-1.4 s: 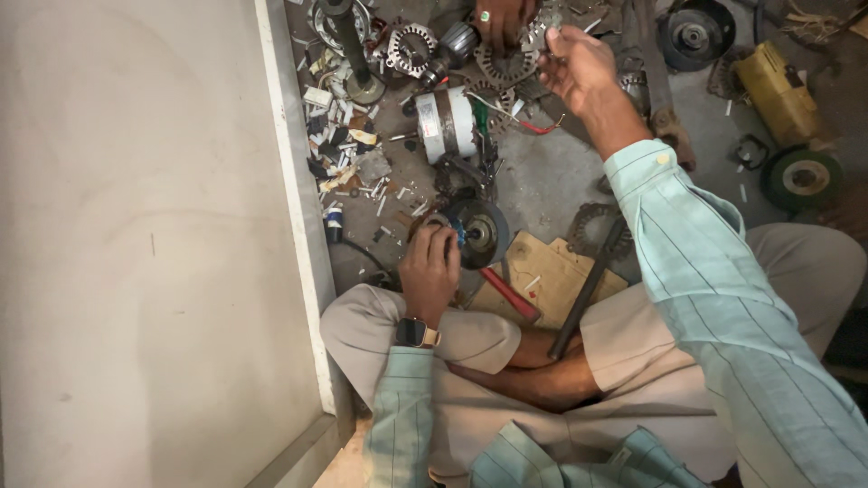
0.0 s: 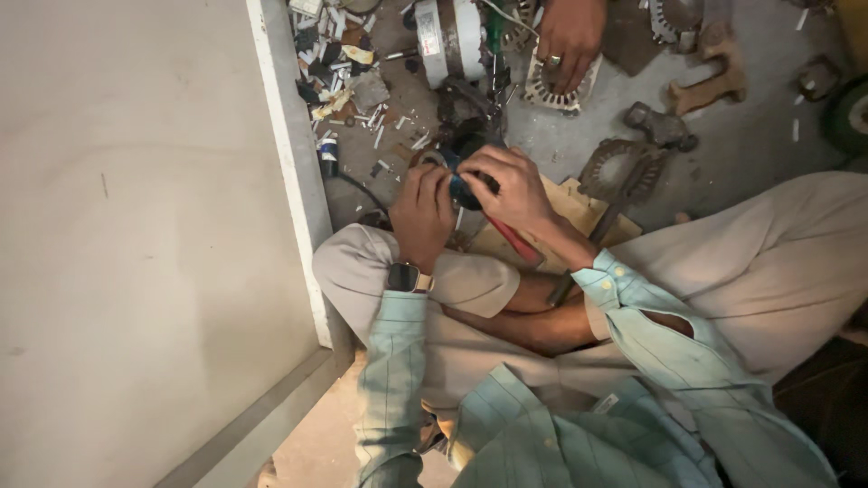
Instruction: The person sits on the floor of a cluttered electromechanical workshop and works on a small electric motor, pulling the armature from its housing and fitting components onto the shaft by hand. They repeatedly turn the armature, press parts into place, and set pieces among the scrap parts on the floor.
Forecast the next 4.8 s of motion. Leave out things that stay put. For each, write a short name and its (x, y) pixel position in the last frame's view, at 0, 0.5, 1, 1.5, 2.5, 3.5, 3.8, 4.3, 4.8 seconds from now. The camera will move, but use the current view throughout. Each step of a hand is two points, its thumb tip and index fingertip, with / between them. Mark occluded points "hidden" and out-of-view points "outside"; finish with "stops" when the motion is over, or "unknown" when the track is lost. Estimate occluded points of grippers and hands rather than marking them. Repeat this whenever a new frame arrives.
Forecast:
left hand: (445, 178)/(443, 171) (443, 180)/(442, 171) (427, 193)/(440, 170) (431, 175)/(437, 166) (437, 171)/(441, 159) (438, 166)/(442, 148) (431, 168)/(428, 133) (453, 186)/(425, 144) (436, 176)/(427, 157)
right hand: (466, 178)/(465, 169) (460, 177)/(461, 170) (455, 166)/(456, 158) (455, 166)/(455, 154) (460, 167)/(459, 156) (467, 181)/(452, 173) (469, 160)/(461, 150) (451, 160)/(452, 154) (453, 163)/(455, 156)

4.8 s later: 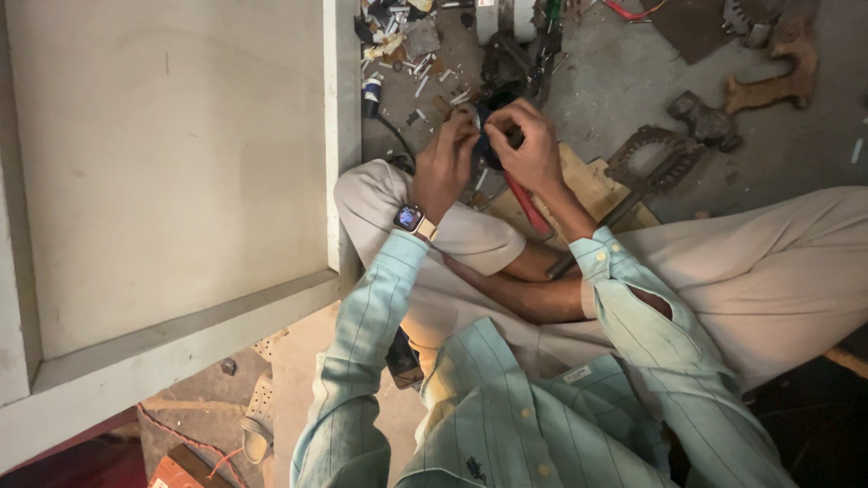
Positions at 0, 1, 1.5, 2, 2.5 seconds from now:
left hand: (471, 137)/(466, 116) (461, 125)/(467, 93) (479, 153)/(470, 131) (469, 137)/(465, 129) (464, 130)/(462, 121)
right hand: (490, 127)/(494, 121) (488, 152)/(483, 141) (494, 134)/(474, 120) (486, 140)/(489, 130) (485, 142)/(483, 135)

